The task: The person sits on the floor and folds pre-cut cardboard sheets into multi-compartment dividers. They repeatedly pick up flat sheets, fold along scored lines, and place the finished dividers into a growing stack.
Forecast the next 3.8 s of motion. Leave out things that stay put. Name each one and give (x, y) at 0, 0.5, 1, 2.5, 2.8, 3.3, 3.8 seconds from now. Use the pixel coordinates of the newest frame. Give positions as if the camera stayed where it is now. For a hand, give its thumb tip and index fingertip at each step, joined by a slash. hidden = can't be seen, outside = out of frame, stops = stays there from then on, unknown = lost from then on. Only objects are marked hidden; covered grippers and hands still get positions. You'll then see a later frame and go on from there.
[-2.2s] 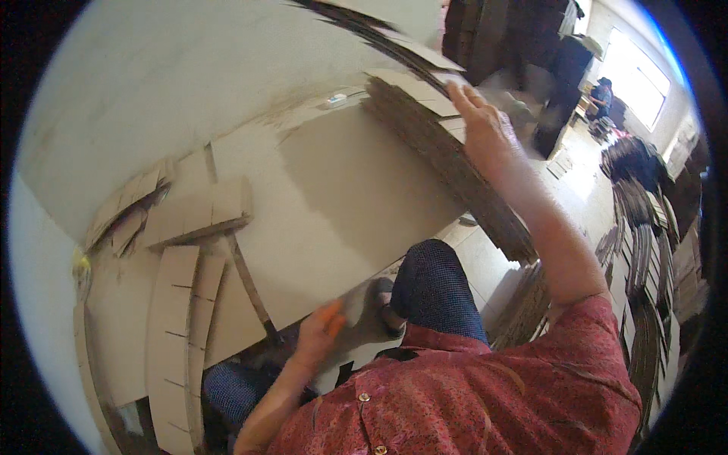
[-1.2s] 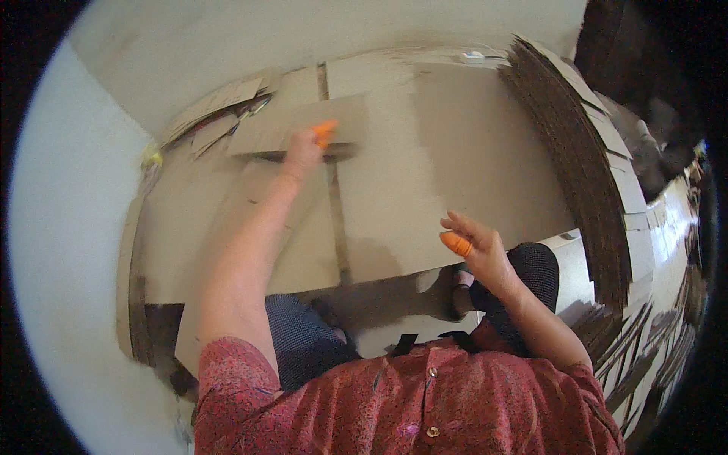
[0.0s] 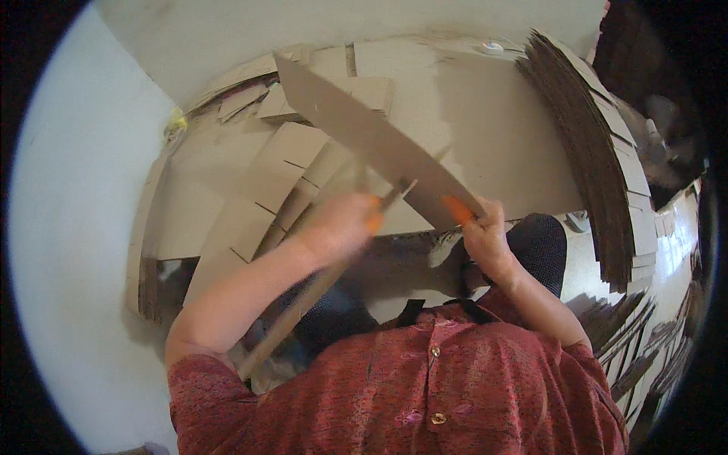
short slotted cardboard strip: (381, 142) (402, 167) (403, 166) (404, 171) (440, 170) (490, 115) (492, 100)
long slotted cardboard strip: (336, 267) (371, 271) (369, 287) (383, 290) (400, 281) (445, 225) (452, 207)
long slotted cardboard strip: (250, 216) (249, 208) (264, 212) (360, 256) (373, 249) (437, 200) (440, 178)
long slotted cardboard strip: hidden hidden hidden (308, 252) (336, 236) (415, 187) (419, 169)
short slotted cardboard strip: (353, 93) (353, 93) (353, 93) (353, 93) (353, 93) (330, 95) (327, 95)
left hand: (377, 219)/(373, 214) (297, 191)/(274, 178) (294, 172)/(276, 181) (351, 169)/(340, 179) (371, 149)/(365, 157) (363, 124)/(355, 96) (345, 101)/(344, 95)
right hand: (454, 209)/(445, 196) (446, 196)/(452, 161) (454, 196)/(444, 175) (471, 220)/(455, 191) (491, 200)/(475, 175) (524, 136)/(513, 122) (510, 123)/(511, 106)

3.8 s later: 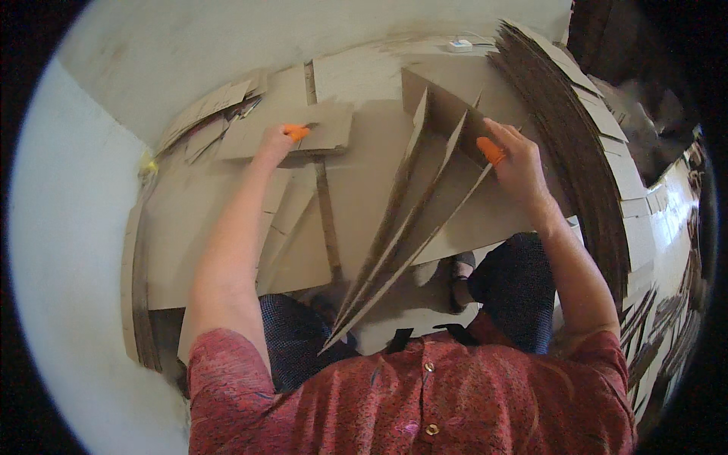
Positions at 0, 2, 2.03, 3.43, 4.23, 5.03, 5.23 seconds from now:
short slotted cardboard strip: (461, 123) hidden hidden (517, 168) (521, 169) (474, 116) (471, 116)
long slotted cardboard strip: (427, 242) (430, 248) (430, 248) (435, 277) (447, 280) (457, 232) (455, 235)
long slotted cardboard strip: (409, 216) (385, 241) (385, 241) (390, 257) (389, 253) (396, 209) (395, 207)
long slotted cardboard strip: (387, 205) (333, 205) (333, 205) (377, 184) (342, 220) (346, 192) (346, 190)
short slotted cardboard strip: (284, 131) (472, 142) (472, 145) (468, 181) (467, 186) (449, 150) (447, 149)
short slotted cardboard strip: hidden (299, 133) (299, 133) (299, 133) (299, 133) (284, 130) (285, 116)
left hand: (307, 131)/(306, 124) (337, 227)/(335, 214) (337, 226)/(335, 213) (433, 226)/(420, 213) (377, 182)/(363, 185) (315, 139)/(314, 127) (308, 121)/(312, 110)
right hand: (485, 141)/(486, 120) (553, 190)/(547, 181) (554, 191)/(548, 183) (527, 243)/(524, 234) (534, 249)/(525, 216) (513, 185)/(505, 158) (500, 170)/(504, 140)

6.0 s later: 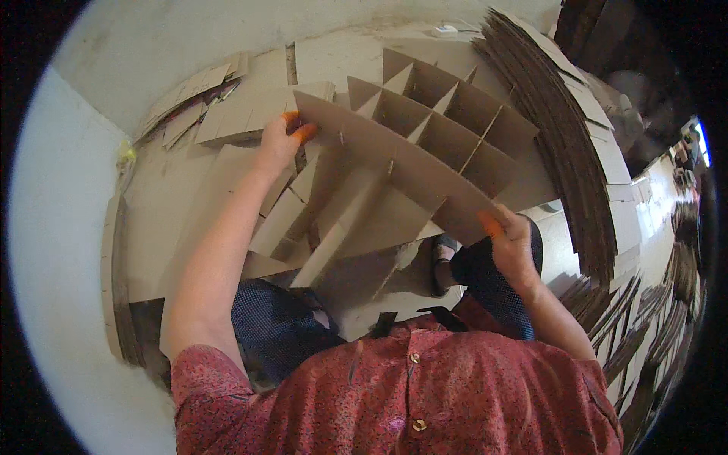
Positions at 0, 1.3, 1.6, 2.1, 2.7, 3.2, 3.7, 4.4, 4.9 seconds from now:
short slotted cardboard strip: (461, 97) (476, 83) (476, 84) (476, 84) (476, 84) (478, 87) (471, 89) (474, 93) (478, 94)
long slotted cardboard strip: (421, 233) (452, 193) (418, 231) (418, 231) (418, 231) (425, 226) (424, 223) (411, 253) (419, 257)
long slotted cardboard strip: (353, 210) (397, 164) (365, 196) (365, 196) (365, 196) (364, 202) (360, 202) (369, 202) (377, 211)
long slotted cardboard strip: (296, 199) (346, 146) (314, 172) (314, 172) (314, 172) (313, 172) (308, 178) (315, 178) (330, 173)
short slotted cardboard strip: (430, 131) (453, 109) (452, 111) (452, 111) (452, 111) (454, 113) (448, 114) (453, 118) (458, 119)
short slotted cardboard strip: (398, 159) (421, 140) (417, 141) (417, 141) (417, 141) (419, 145) (412, 146) (418, 142) (424, 146)
short slotted cardboard strip: (250, 111) (259, 111) (251, 104) (357, 127) (372, 168) (366, 190) (349, 202) (323, 203) (333, 205)
left hand: (314, 125)/(310, 117) (292, 116)/(291, 109) (275, 109)/(277, 101) (292, 107)/(278, 85) (295, 135)/(294, 131) (277, 160)/(269, 149) (306, 213)/(290, 196) (293, 194)/(289, 183) (318, 194)/(316, 169)
right hand: (482, 215)/(478, 208) (485, 182)/(474, 147) (463, 162)/(467, 127) (503, 194)/(495, 175) (485, 240)/(479, 229) (473, 232)/(471, 195) (460, 241)/(452, 196) (406, 197)/(375, 157) (408, 205)/(381, 164)

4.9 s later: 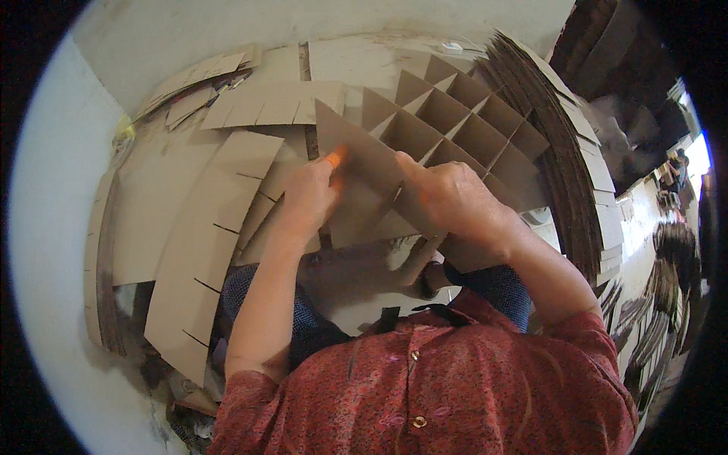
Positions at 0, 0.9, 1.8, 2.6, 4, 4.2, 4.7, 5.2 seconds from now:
assembled cardboard grid divider: hidden (488, 173) (573, 102) (590, 125) stops
short slotted cardboard strip: (268, 104) (268, 104) (281, 96) (382, 158) (370, 184) (350, 184) (352, 181) (365, 157)
long slotted cardboard strip: (202, 239) (202, 239) (202, 239) (202, 239) (351, 293) (354, 295) (357, 304) (343, 313)
long slotted cardboard strip: hidden hidden hidden hidden (190, 231) (185, 228) (204, 214) (263, 278)
left hand: (334, 181)/(334, 158) (417, 234)/(420, 205) (317, 146)/(311, 122) (344, 226)/(331, 191) (242, 238)/(210, 211) (224, 221)/(196, 201) (210, 192)/(203, 193) (312, 203)/(306, 194)
right hand: (425, 194)/(404, 155) (448, 202)/(448, 179) (581, 170)/(588, 148) (440, 214)/(441, 193) (425, 208)/(430, 173) (408, 202)/(406, 176) (423, 211)/(409, 191) (434, 219)/(420, 187)

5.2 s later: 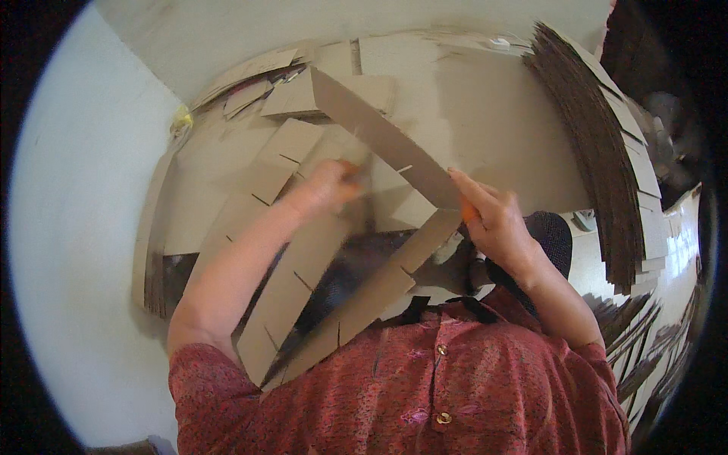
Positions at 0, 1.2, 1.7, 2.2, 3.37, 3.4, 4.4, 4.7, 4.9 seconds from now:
short slotted cardboard strip: (387, 139) (418, 174) (435, 182) (488, 129) (526, 93) stops
long slotted cardboard strip: (375, 293) (392, 304) (401, 301) (439, 243) (452, 210) stops
long slotted cardboard strip: (307, 256) (379, 260) (371, 262) (428, 218) (416, 188) stops
long slotted cardboard strip: (253, 193) (262, 192) (341, 237) (415, 196) (388, 231) (388, 231) (397, 171) stops
short slotted cardboard strip: (307, 94) (307, 94) (307, 94) (307, 94) (470, 106) (475, 102) (532, 111) (536, 118) (537, 121)
left hand: (357, 188)/(352, 180) (275, 174)/(264, 176) (380, 176)/(374, 173) (359, 131)/(349, 107) (454, 156)/(461, 132) (455, 159)/(459, 134) (375, 180)/(378, 168) stops
right hand: (467, 208)/(454, 174) (485, 221)/(468, 189) (489, 218)/(471, 189) (519, 151)/(505, 133) (525, 126)/(514, 125) (533, 133)/(524, 131) (573, 193)/(572, 185) stops

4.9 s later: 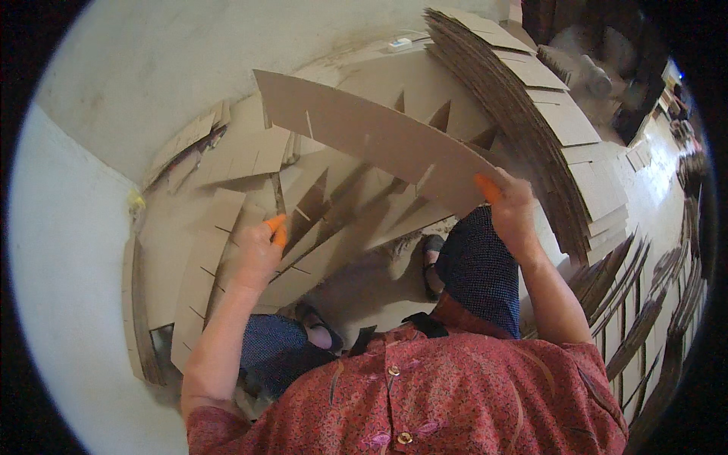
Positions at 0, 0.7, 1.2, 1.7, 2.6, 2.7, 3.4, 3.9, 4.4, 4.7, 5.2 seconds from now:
short slotted cardboard strip: (370, 106) (370, 106) (437, 140) (431, 136) (425, 136) (424, 137) (372, 117) (345, 108) (319, 113) stops
long slotted cardboard strip: (358, 237) (358, 237) (369, 234) (379, 250) (391, 254) (389, 255) (381, 235) (363, 220) (343, 235) stops
long slotted cardboard strip: (325, 225) (325, 225) (334, 216) (323, 220) (338, 229) (337, 232) (329, 225) (321, 201) (301, 224) stops
long slotted cardboard strip: (291, 222) (295, 208) (318, 192) (298, 201) (308, 218) (306, 222) (283, 205) (277, 189) (263, 209) stops
short slotted cardboard strip: (378, 134) (386, 144) (388, 161) (383, 160) (387, 163) (386, 164) (357, 159) (347, 141) (340, 140) stops
short slotted cardboard strip: (239, 157) (239, 157) (239, 157) (239, 157) (239, 157) (239, 157) (245, 155) (234, 144) (335, 138) (340, 151) (348, 171)
left hand: (282, 229)/(282, 217) (282, 227)/(281, 215) (306, 212)/(301, 191) (390, 229)/(394, 211) (331, 164)/(316, 152) (328, 169)/(314, 160) (266, 175)/(258, 159) (245, 147)/(245, 138) (264, 142)/(245, 123) (259, 128)/(257, 119) (278, 157)/(277, 153)
right hand: (479, 181)/(476, 174) (478, 184)/(473, 177) (468, 198)/(463, 189) (460, 203)/(457, 192) (471, 218)/(447, 181) (471, 217)/(447, 181) (439, 185)/(414, 162) (409, 153)/(408, 126) (416, 163)/(407, 155) (411, 197)/(406, 188) (417, 219)/(413, 209)

